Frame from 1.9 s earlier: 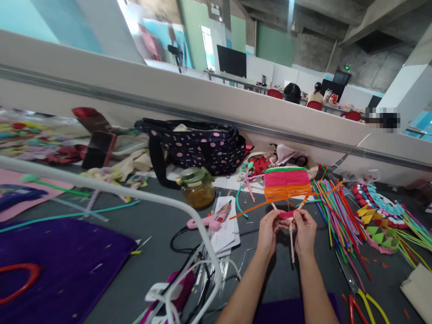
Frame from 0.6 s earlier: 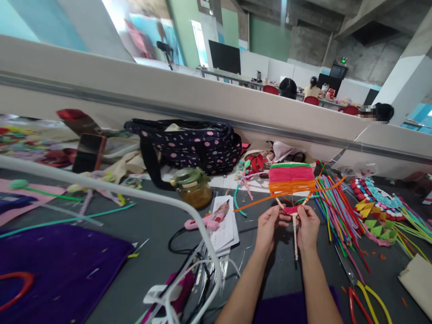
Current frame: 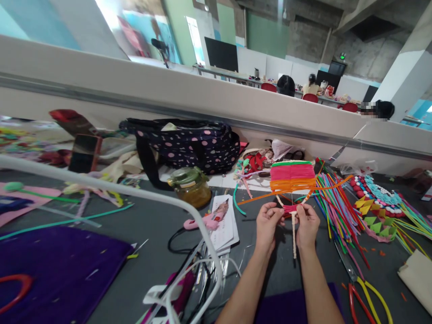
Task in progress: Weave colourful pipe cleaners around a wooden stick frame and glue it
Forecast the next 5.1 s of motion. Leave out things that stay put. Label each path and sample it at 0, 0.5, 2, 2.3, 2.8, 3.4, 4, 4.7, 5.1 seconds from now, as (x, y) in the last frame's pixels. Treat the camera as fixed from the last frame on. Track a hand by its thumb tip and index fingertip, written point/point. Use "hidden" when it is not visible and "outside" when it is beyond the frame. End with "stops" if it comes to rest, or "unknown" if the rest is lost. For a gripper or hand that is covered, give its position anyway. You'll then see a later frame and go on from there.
wooden stick frame woven with pink, orange and green pipe cleaners: (293, 186) (292, 186) (289, 187) (287, 187) (286, 187) (287, 187) (287, 187) (286, 189) (282, 191)
left hand: (284, 210)/(275, 206) (286, 210)/(279, 206) (284, 209)/(286, 215) (280, 207)/(284, 208) (283, 209)/(284, 209) (285, 211)/(283, 210) (283, 208)/(286, 211) (286, 210)/(287, 210) (285, 209)/(287, 215)
right hand: (299, 206)/(298, 209) (298, 206)/(297, 210) (297, 207)/(296, 210) (295, 208)/(294, 211) (295, 208)/(294, 211) (296, 207)/(295, 210) (295, 207)/(294, 211) (296, 206)/(292, 206) (293, 207)/(289, 207)

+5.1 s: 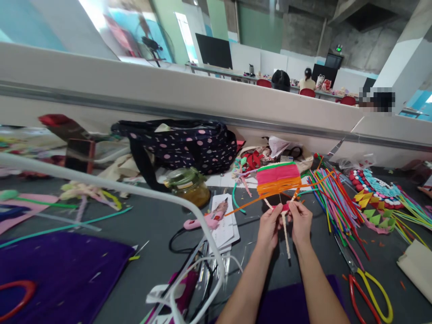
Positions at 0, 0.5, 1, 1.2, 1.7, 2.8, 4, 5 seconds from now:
right hand: (291, 203)/(288, 203) (294, 202)/(289, 203) (292, 203)/(289, 204) (293, 203)/(288, 204) (293, 204)/(289, 204) (231, 266)/(224, 262) (189, 243)/(187, 231) (245, 248)/(237, 239)

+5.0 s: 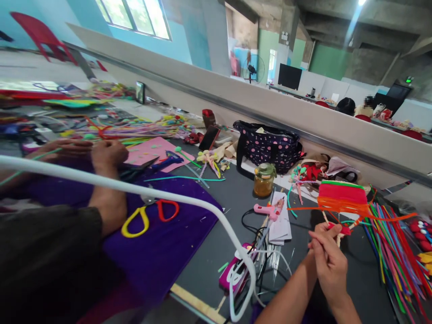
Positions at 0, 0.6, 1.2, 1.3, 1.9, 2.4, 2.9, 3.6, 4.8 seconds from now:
wooden stick frame woven with pink, orange and green pipe cleaners: hidden (332, 197) (347, 206) (348, 207) (349, 208) (350, 207) (346, 208) (340, 207) (342, 209)
right hand: (314, 245)/(308, 234) (355, 231)/(351, 227) (351, 230)/(347, 234) (351, 230)/(348, 234) (353, 230)/(350, 236) (354, 231)/(352, 237) (351, 232)/(349, 237) (358, 231)/(348, 233) (348, 228)/(345, 233)

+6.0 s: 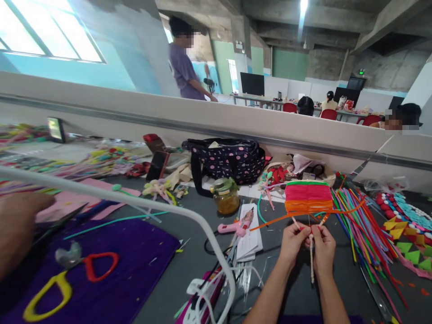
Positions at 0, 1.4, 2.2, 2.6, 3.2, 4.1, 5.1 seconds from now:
wooden stick frame woven with pink, orange and green pipe cleaners: (309, 207) (315, 204) (315, 204) (313, 205) (308, 206) (307, 212) (312, 215)
left hand: (311, 228)/(309, 232) (309, 231)/(310, 227) (311, 229)/(308, 227) (309, 227)/(307, 226) (311, 228)/(309, 229) (296, 217)/(295, 218) (299, 219)/(299, 219)
right hand: (313, 227)/(313, 231) (320, 224)/(318, 229) (320, 225)/(318, 229) (318, 225)/(316, 230) (314, 225)/(312, 230) (327, 223)/(332, 216) (336, 225)/(336, 226)

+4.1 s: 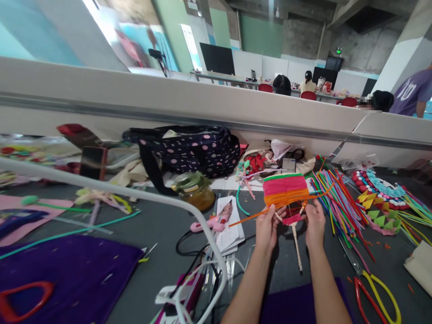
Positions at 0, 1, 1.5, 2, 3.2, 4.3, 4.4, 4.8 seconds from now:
left hand: (276, 205)/(275, 206) (280, 207)/(279, 206) (279, 207)/(279, 205) (290, 213)/(286, 209) (284, 210)/(279, 209) (287, 211)/(281, 209) (287, 211)/(281, 209) (284, 210)/(278, 210)
right hand: (308, 206)/(312, 199) (316, 206)/(316, 207) (314, 205)/(315, 208) (310, 205)/(309, 209) (298, 211)/(298, 211) (301, 208)/(300, 210) (302, 208)/(301, 210) (313, 205)/(306, 205)

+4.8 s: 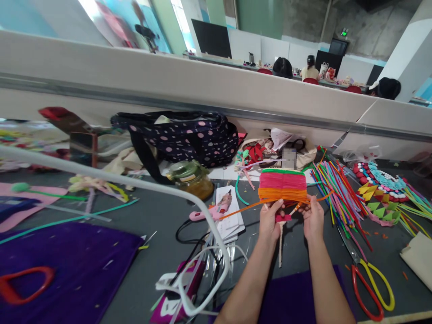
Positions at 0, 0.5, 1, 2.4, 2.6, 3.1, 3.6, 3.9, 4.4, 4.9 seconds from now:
wooden stick frame woven with pink, orange and green pipe cleaners: (283, 193) (283, 194) (289, 195) (294, 193) stops
left hand: (284, 201)/(278, 200) (283, 201)/(279, 200) (285, 200)/(284, 200) (275, 197)/(272, 194) (275, 198)/(273, 194) (277, 198)/(275, 197) stops
right hand: (313, 196)/(306, 196) (309, 197)/(309, 204) (310, 197)/(309, 202) (316, 197)/(315, 202) (317, 197)/(316, 203) (318, 197)/(317, 203) (318, 197)/(316, 199) stops

